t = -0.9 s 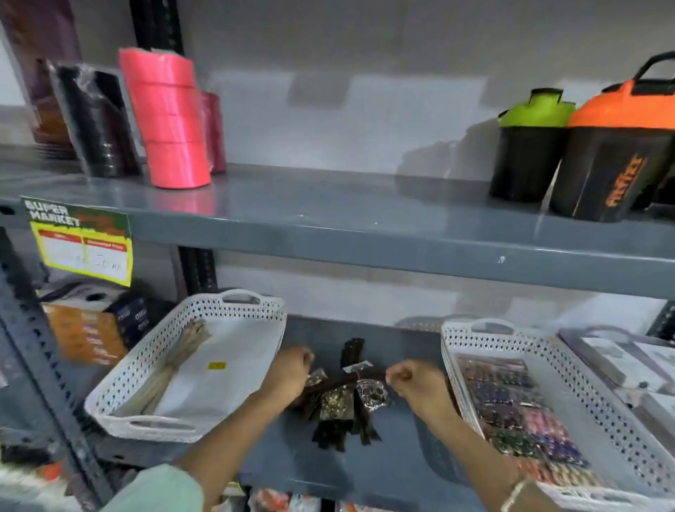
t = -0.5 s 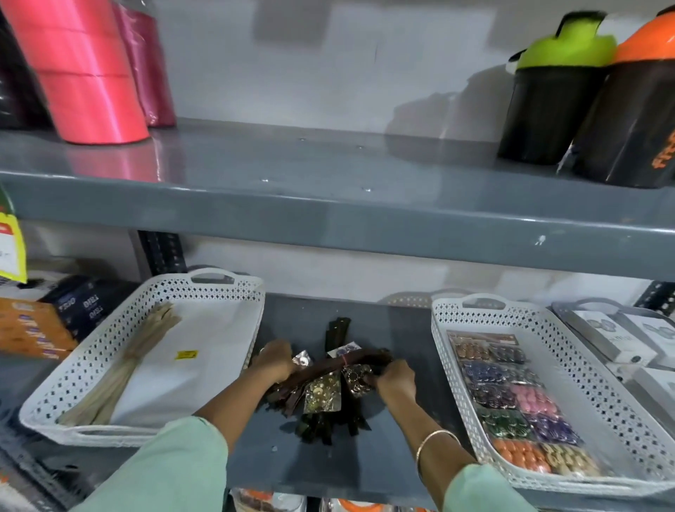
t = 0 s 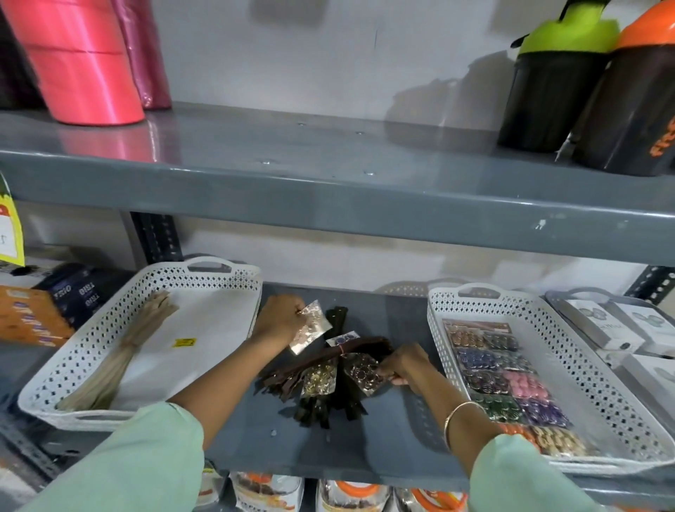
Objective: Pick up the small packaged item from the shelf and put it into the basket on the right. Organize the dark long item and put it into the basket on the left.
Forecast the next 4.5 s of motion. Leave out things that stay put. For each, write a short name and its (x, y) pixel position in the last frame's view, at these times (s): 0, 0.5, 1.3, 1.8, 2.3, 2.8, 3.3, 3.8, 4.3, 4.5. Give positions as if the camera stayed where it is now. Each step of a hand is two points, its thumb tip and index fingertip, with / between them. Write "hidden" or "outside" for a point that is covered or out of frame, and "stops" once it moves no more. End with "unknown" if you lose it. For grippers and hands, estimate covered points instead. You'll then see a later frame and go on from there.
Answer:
small packet of pink buttons: (310, 327) (395, 430) (384, 422) stops
small packet of gold buttons: (319, 378) (319, 378) (304, 379) (369, 377) (415, 411) hidden hidden hidden (412, 405) (413, 401)
small packet of brown and silver buttons: (362, 373) (418, 379) stops
small packet of blue buttons: (343, 339) (343, 339) (334, 343) (368, 314) (409, 356) stops
bundle of brown zippers: (325, 358) (325, 358) (325, 358) (325, 358) (325, 358) (324, 360) (362, 341) (322, 348) (300, 371) (307, 357)
bundle of dark green zippers: (331, 391) (331, 391) (331, 391) (331, 391) (331, 391) (325, 374) (319, 365) (270, 339) (276, 388) (274, 393)
left hand: (313, 322)/(311, 325) (393, 415)/(391, 411) (318, 398)/(332, 377) (356, 374)/(363, 371) (415, 459)/(421, 430) (310, 329)/(303, 334) (330, 334)/(317, 333) (278, 306)/(272, 309) (273, 345)/(275, 348) (286, 335)/(286, 330)
right hand: (377, 375)/(386, 373) (432, 349)/(423, 341) (339, 340)/(356, 326) (380, 304)/(381, 304) (422, 324)/(417, 327) (346, 358)/(354, 375) (343, 345)/(337, 345) (333, 319)/(334, 316) (307, 348)/(305, 350) (339, 339)/(335, 343)

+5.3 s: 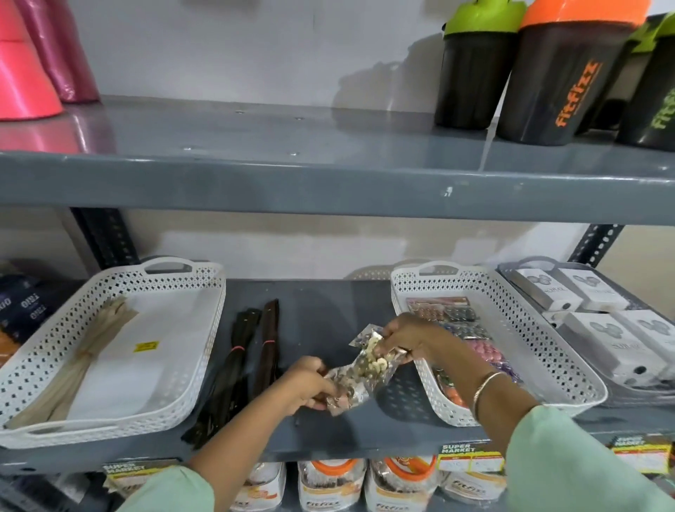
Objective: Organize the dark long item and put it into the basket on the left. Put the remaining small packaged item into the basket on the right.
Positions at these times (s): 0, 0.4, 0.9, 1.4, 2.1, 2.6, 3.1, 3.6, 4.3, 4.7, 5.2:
small packet of pink buttons: (345, 389) (438, 337) (458, 372) (454, 371) (454, 371) (454, 371) (454, 371) (454, 371) (454, 371) (454, 371) hidden
small packet of gold buttons: (376, 361) (483, 336) (493, 368) (492, 366) (492, 366) (492, 366) (492, 366) (492, 366) (492, 366) (492, 366) hidden
small packet of brown and silver buttons: (381, 356) (381, 356) (381, 356) (381, 356) (361, 362) (464, 301) (476, 340) (475, 340) (475, 340) (475, 340) hidden
small packet of blue buttons: (366, 337) (366, 337) (366, 337) (366, 337) (339, 329) (405, 299) (438, 344) (441, 344) (441, 344) (441, 344) hidden
bundle of brown zippers: (268, 354) (268, 354) (268, 354) (268, 354) (268, 354) (268, 354) (268, 354) (268, 354) (266, 366) (283, 350) (176, 323)
bundle of dark green zippers: (229, 375) (229, 375) (229, 375) (229, 375) (229, 375) (229, 375) (229, 375) (229, 375) (241, 387) (238, 377) (113, 327)
left hand: (342, 396)/(333, 381) (421, 338)/(414, 329) (433, 357)/(423, 337) (367, 317)/(363, 327) (334, 328)/(332, 324) (400, 292)/(401, 287) (424, 324)/(422, 318) (368, 299)/(363, 288) (234, 341)/(238, 342) (248, 346)/(255, 336) (130, 300)/(146, 284)
right hand: (374, 355)/(375, 347) (500, 333)/(500, 329) (504, 357)/(503, 356) (434, 306)/(431, 300) (366, 356)/(373, 340) (473, 298)/(473, 303) (488, 341)/(496, 341) (443, 290)/(438, 286) (261, 353)/(271, 349) (278, 332)/(283, 316) (177, 305)/(175, 287)

